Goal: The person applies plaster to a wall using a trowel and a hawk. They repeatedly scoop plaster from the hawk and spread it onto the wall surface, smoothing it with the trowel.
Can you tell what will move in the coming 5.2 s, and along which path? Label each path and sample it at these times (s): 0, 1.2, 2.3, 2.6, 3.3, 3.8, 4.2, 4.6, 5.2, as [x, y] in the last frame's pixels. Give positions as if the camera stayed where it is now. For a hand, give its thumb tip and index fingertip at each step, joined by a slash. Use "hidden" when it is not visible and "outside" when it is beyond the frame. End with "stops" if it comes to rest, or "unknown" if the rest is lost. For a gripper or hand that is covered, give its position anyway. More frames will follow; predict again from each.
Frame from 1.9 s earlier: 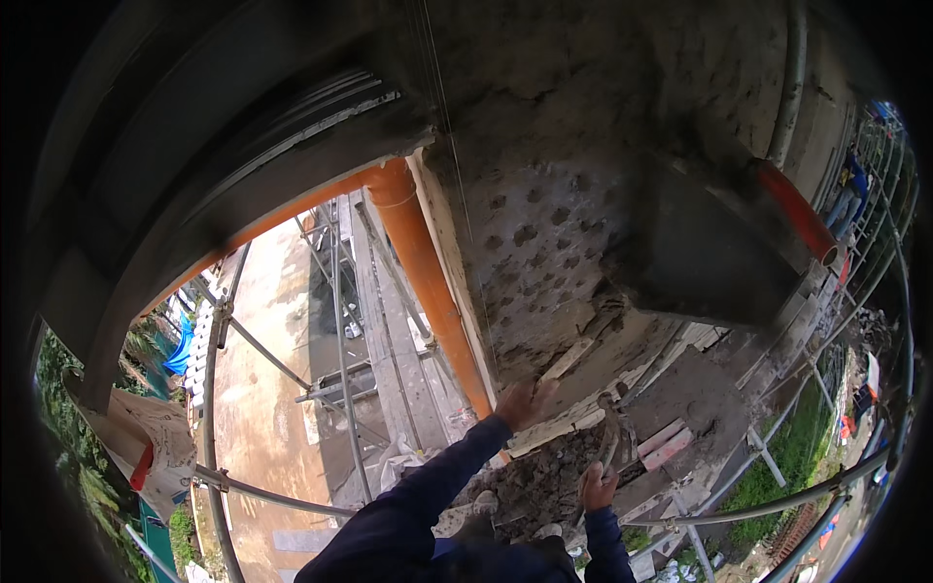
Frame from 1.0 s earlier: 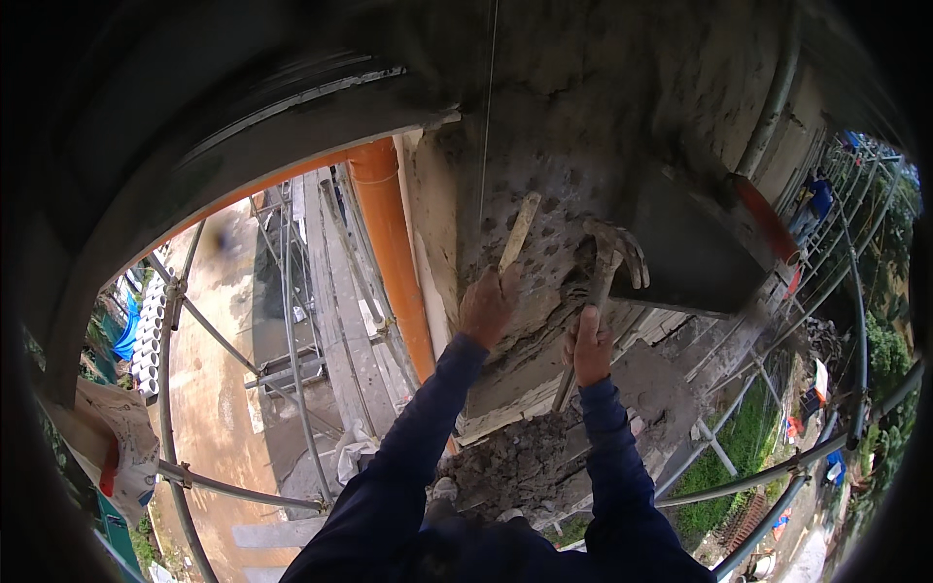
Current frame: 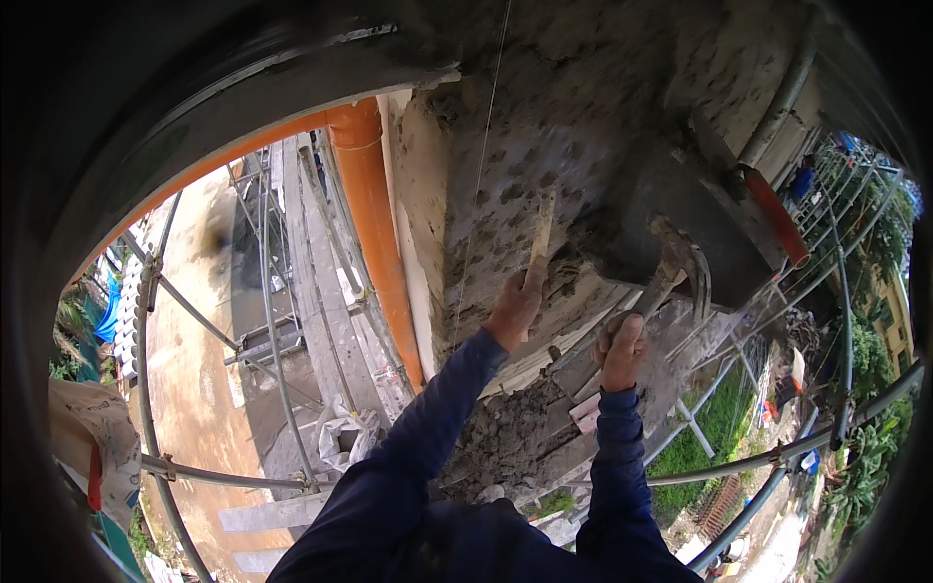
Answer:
claw hammer: [656, 291] [773, 423] [577, 498] [554, 514] [464, 428] [472, 292] [445, 282] [324, 325] [385, 199]
flat pale chisel bar: [541, 242] [528, 273] [366, 577] [370, 548] [386, 336] [404, 175] [410, 171] [403, 168] [421, 153]
left hand: [542, 270]/[530, 297] [525, 295]/[504, 301] outside [380, 559]/[371, 566] [383, 358]/[377, 356] [392, 201]/[386, 194] [396, 190]/[390, 186] [395, 179]/[398, 173] [392, 189]/[398, 175]
right hand: [635, 320]/[612, 335] [751, 453]/[720, 390] [567, 512]/[581, 513] [547, 528]/[562, 529] [454, 448]/[470, 453] [430, 336]/[441, 334] [405, 317]/[424, 301] [317, 304]/[342, 280] [369, 236]/[392, 242]

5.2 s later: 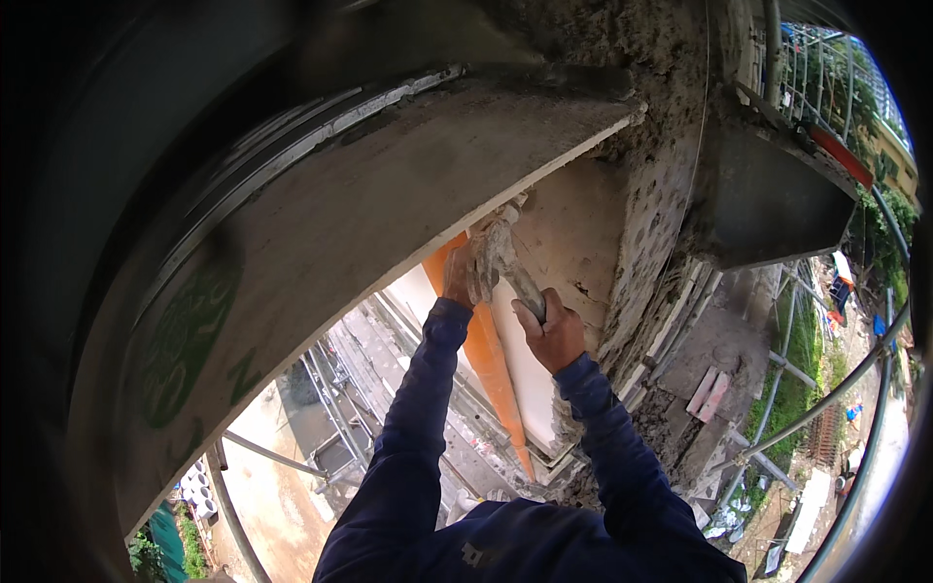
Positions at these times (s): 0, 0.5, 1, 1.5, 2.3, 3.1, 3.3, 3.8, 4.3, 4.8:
claw hammer: [510, 274] [512, 282] [532, 317] [554, 325] [550, 295] [519, 298] [535, 299] [534, 280] [593, 333] [513, 355]
flat pale chisel bar: [510, 211] [509, 207] [501, 220] [501, 227] [498, 244] [502, 230] [515, 236] [512, 233] [483, 265] [495, 238]
left hand: [496, 261]/[491, 245] [486, 248]/[479, 238] [495, 240]/[489, 245] [509, 249]/[509, 261] [500, 263]/[492, 259] [498, 266]/[489, 253] [515, 262]/[506, 254] [514, 254]/[502, 253] [488, 280]/[479, 289] [504, 259]/[502, 269]
right hand: [511, 322]/[536, 319] [511, 334]/[531, 324] [521, 343]/[540, 329] [543, 359]/[551, 341] [538, 334]/[551, 333] [519, 344]/[541, 336] [532, 326]/[550, 319] [533, 320]/[537, 306] [580, 369]/[571, 356] [509, 362]/[531, 339]

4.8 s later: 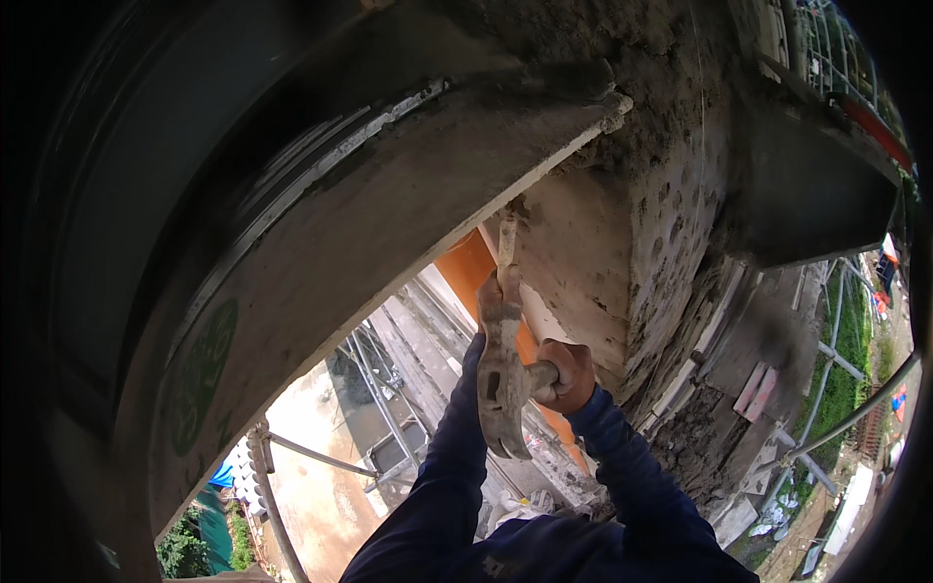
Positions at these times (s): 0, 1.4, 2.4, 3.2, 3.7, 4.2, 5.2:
claw hammer: [518, 379] [496, 315] [541, 388] [585, 333] [588, 333] [509, 315] [514, 405]
flat pale chisel bar: [506, 249] [500, 252] [513, 260] [519, 259] [523, 310] [518, 291] [508, 262]
left hand: [516, 271]/[517, 281] [501, 286]/[500, 293] [519, 284]/[518, 286] [522, 275]/[516, 283] [516, 311]/[535, 341] [499, 270]/[505, 287] [513, 299]/[510, 290]
right hand: [513, 387]/[538, 361] [509, 356]/[535, 351] [520, 392]/[535, 363] [555, 331]/[548, 332] [575, 371]/[577, 369] [510, 344]/[527, 325] [516, 408]/[544, 379]

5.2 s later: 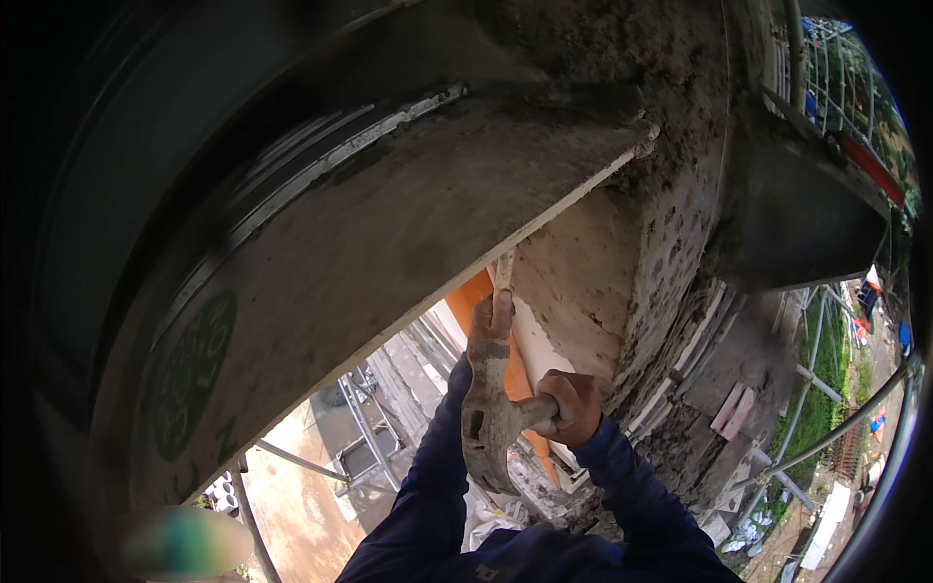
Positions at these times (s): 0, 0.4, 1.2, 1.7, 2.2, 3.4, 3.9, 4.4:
claw hammer: [510, 414] [499, 333] [508, 332] [542, 345] [520, 381] [567, 345] [563, 386] [514, 334]
flat pale chisel bar: [504, 273] [500, 249] [509, 266] [511, 279] [513, 281] [513, 272] [516, 329] [517, 276]
left hand: [507, 310]/[503, 301] [504, 305]/[500, 291] [513, 302]/[500, 291] [509, 300]/[510, 307] [508, 317]/[516, 326] [514, 290]/[515, 316] [515, 342]/[513, 354] [510, 322]/[508, 315]
right hand: [513, 417]/[541, 390] [504, 365]/[531, 353] [520, 371]/[544, 362] [540, 381]/[548, 370] [524, 421]/[545, 402] [540, 376]/[549, 354] [552, 416]/[555, 412] [515, 368]/[536, 362]

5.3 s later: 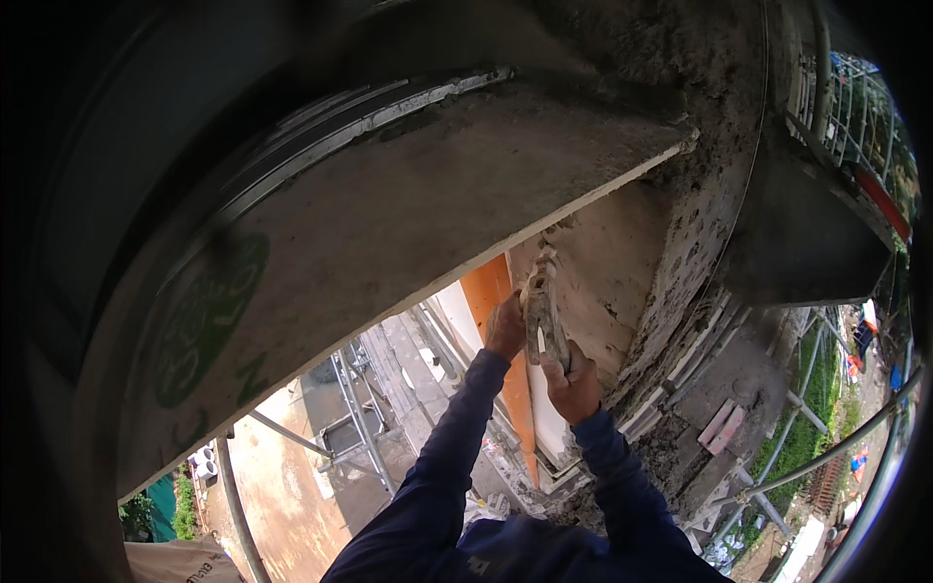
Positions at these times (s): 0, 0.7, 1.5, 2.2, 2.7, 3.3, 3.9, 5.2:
claw hammer: [545, 318] [566, 297] [585, 308] [572, 315] [601, 334] [608, 363] [586, 337] [534, 335]
flat pale chisel bar: hidden [540, 279] hidden hidden hidden [535, 309] hidden hidden
left hand: [536, 304]/[529, 297] [542, 287]/[529, 294] [543, 288]/[534, 294] [544, 297]/[534, 303] [537, 285]/[533, 290] [533, 307]/[548, 331] [539, 286]/[535, 291] [519, 292]/[512, 287]
right hand: [537, 361]/[549, 359] [556, 321]/[560, 322] [572, 333]/[575, 350] [559, 323]/[569, 341] [578, 338]/[573, 354] [594, 388]/[596, 414] [568, 367]/[579, 365] [531, 352]/[546, 343]

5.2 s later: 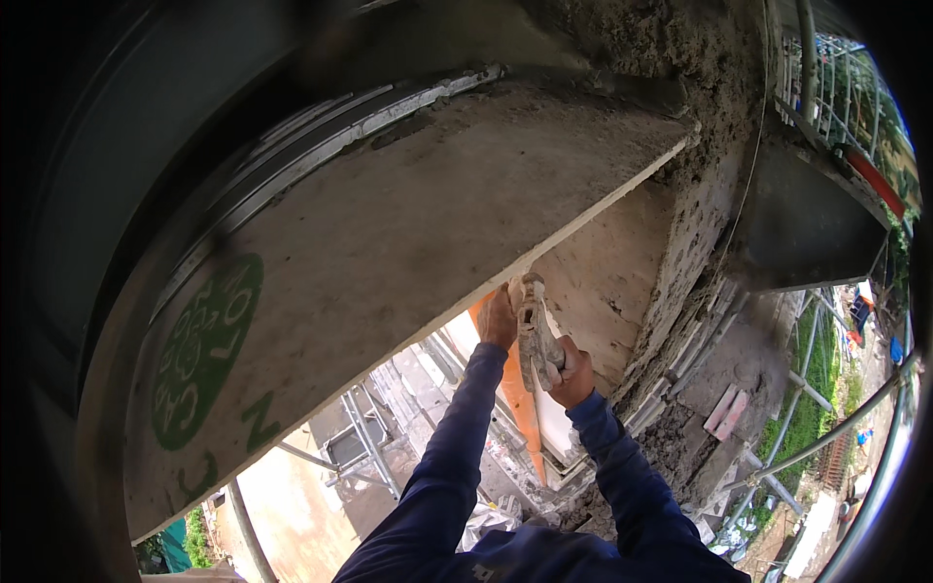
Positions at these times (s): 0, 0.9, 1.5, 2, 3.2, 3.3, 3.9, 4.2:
claw hammer: [538, 335] [530, 377] [528, 366] [527, 403] [570, 313] [568, 316] [581, 382] [561, 384]
left hand: [518, 293]/[510, 288] [522, 321]/[529, 320] [532, 313]/[532, 321] [536, 311]/[530, 313] [543, 309]/[534, 319] [541, 310]/[532, 319] [514, 355]/[505, 371] [546, 348]/[544, 348]
right hand: [536, 352]/[550, 342] [529, 391]/[557, 377] [533, 389]/[557, 380] [533, 391]/[557, 376] [564, 341]/[576, 344] [562, 344]/[575, 348] [567, 402]/[573, 406] [557, 412]/[573, 408]

